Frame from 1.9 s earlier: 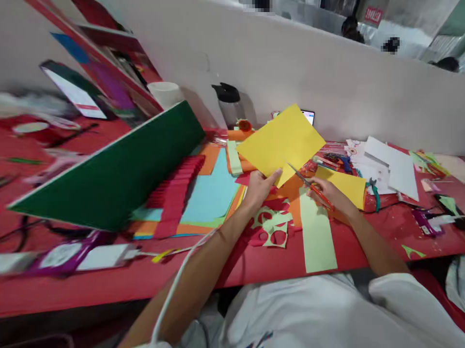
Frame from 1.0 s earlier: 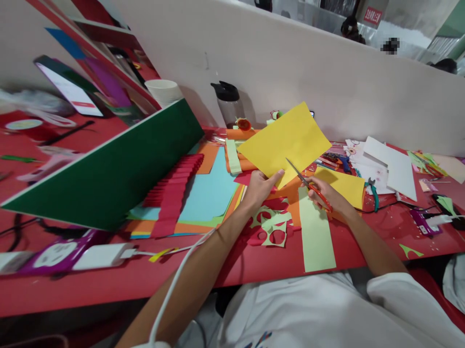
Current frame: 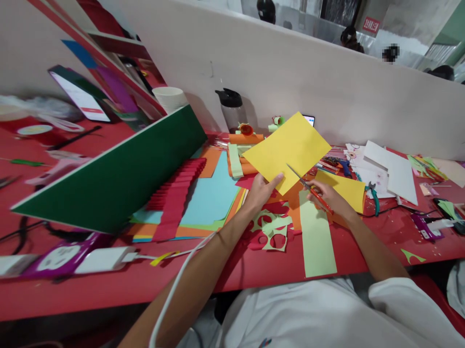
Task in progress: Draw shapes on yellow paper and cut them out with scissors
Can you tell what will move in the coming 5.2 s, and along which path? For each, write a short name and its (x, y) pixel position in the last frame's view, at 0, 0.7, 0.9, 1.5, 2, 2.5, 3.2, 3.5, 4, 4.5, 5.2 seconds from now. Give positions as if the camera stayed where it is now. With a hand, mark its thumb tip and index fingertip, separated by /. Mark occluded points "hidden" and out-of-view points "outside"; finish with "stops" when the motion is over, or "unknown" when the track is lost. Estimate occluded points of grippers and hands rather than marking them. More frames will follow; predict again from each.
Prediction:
large yellow paper sheet: (288, 152) (292, 155) (292, 156) (291, 157) (293, 157) (295, 158) (294, 159) (290, 161) (290, 164) stops
left hand: (286, 174)/(282, 171) (285, 175)/(281, 172) (285, 175)/(282, 172) (286, 176)/(284, 173) (288, 177)/(286, 173) (289, 177)/(287, 173) (280, 170)/(280, 166) (280, 170)/(277, 162) (284, 174)/(281, 166) stops
right hand: (302, 198)/(303, 190) (303, 196)/(304, 192) (302, 197)/(304, 192) (302, 195)/(305, 193) (302, 198)/(305, 193) (302, 196)/(305, 193) (303, 196)/(307, 192) (303, 197)/(313, 185) stops

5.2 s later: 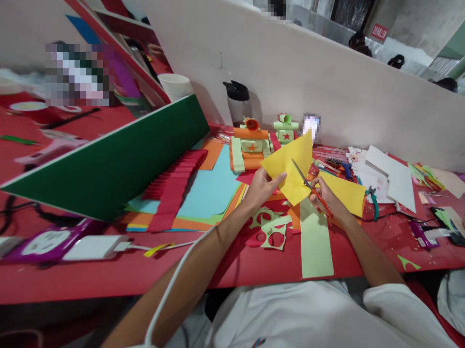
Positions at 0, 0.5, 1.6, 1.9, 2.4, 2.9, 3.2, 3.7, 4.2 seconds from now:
large yellow paper sheet: (292, 164) (290, 169) (289, 172) (289, 173) (291, 173) (293, 175) (296, 174) (293, 176) (296, 177)
left hand: (287, 173)/(284, 165) (288, 172)/(285, 163) (292, 175)/(286, 167) (293, 176)/(287, 166) (289, 169)/(286, 159) (292, 173)/(287, 155) stops

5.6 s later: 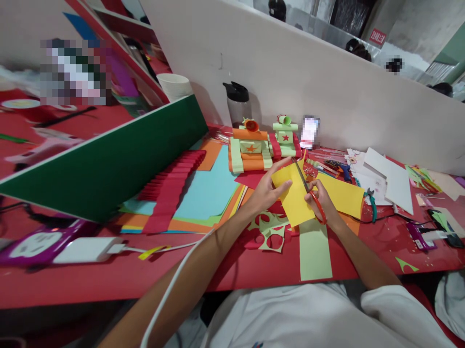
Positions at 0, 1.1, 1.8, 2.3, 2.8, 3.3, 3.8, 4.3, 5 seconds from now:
red-handled scissors: (309, 190) (308, 190) (322, 187) (327, 197) (326, 201) (328, 218) stops
large yellow paper sheet: (296, 180) hidden (290, 185) (292, 186) (291, 186) (300, 181) (303, 185) (302, 187) (303, 192)
yellow paper strip: hidden (294, 200) (274, 218) (263, 227) stops
right hand: (298, 195)/(311, 190) (301, 193)/(312, 189) (318, 194)/(323, 189) (333, 205)/(331, 198) (329, 195)/(332, 193) (318, 185)/(322, 165) (314, 186)/(310, 182) (314, 188)/(312, 180) (317, 187)/(317, 182)

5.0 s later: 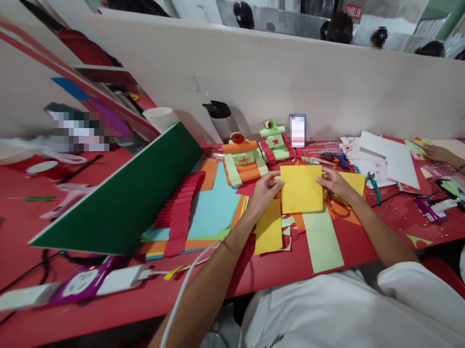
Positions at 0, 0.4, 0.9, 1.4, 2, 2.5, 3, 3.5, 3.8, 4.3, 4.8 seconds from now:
large yellow paper sheet: (302, 189) (304, 195) (306, 198) (301, 194) (301, 192) (298, 189) (297, 181) (292, 181) (299, 179) (304, 166) (298, 157)
left hand: (286, 181)/(282, 175) (293, 187)/(288, 188) (297, 190)/(299, 182) (295, 185)/(292, 180) (296, 187)/(294, 181) (284, 187)/(290, 183) (286, 194)/(290, 184) unknown
right hand: (313, 181)/(314, 176) (313, 184)/(310, 182) (322, 189)/(306, 184) (311, 192)/(302, 176) (310, 185)/(306, 180) (307, 186)/(302, 178) (308, 189)/(303, 186) (305, 192)/(300, 182) (312, 183)/(310, 179) (326, 163)/(319, 162) (309, 159)/(308, 154)

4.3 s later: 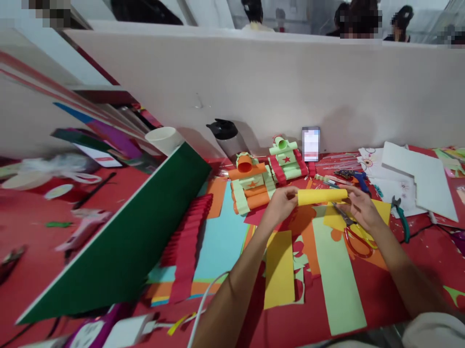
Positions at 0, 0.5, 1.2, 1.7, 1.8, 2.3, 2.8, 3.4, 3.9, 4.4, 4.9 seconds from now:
large yellow paper sheet: (322, 196) (315, 186) (314, 191) (312, 189) (312, 189) (312, 188) (315, 188) (316, 189) (320, 190) (319, 190) (312, 187)
left hand: (303, 200)/(304, 201) (297, 187)/(292, 192) (295, 188)/(294, 193) (294, 191)/(290, 197) (295, 191)/(289, 199) (297, 191)/(290, 193) (298, 188)/(291, 196) (296, 186)/(296, 194) (298, 187)/(294, 198) (300, 190)/(298, 197) (299, 194)/(295, 197)
right hand: (348, 195)/(339, 188) (327, 187)/(325, 178) (326, 194)/(323, 190) (325, 188)/(322, 182) (326, 189)/(322, 182) (326, 190)/(322, 184) (326, 191)/(323, 185) (328, 197)/(322, 193) (326, 197)/(325, 196) (324, 196)/(323, 195) (326, 186)/(324, 182)

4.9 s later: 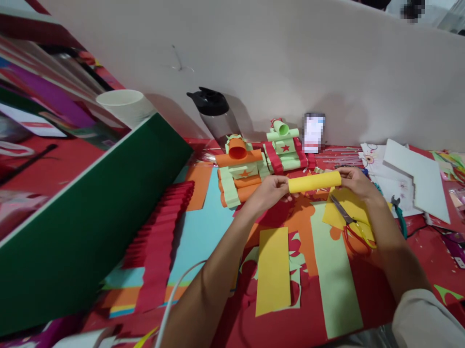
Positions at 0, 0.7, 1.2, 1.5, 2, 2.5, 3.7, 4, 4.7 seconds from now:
left hand: (301, 189)/(295, 192) (295, 190)/(293, 191) (295, 193)/(290, 192) (297, 195)/(289, 194) (303, 189)/(297, 193) (304, 188)/(297, 192) (290, 189)/(296, 185) (282, 188)/(293, 184) (286, 189)/(295, 187)
right hand: (330, 182)/(327, 178) (335, 176)/(331, 174) (334, 179)/(332, 178) (333, 180)/(331, 179) (334, 186)/(332, 183) (335, 185)/(332, 182) (337, 184)/(332, 178) (340, 185)/(328, 183) (339, 179)/(333, 181)

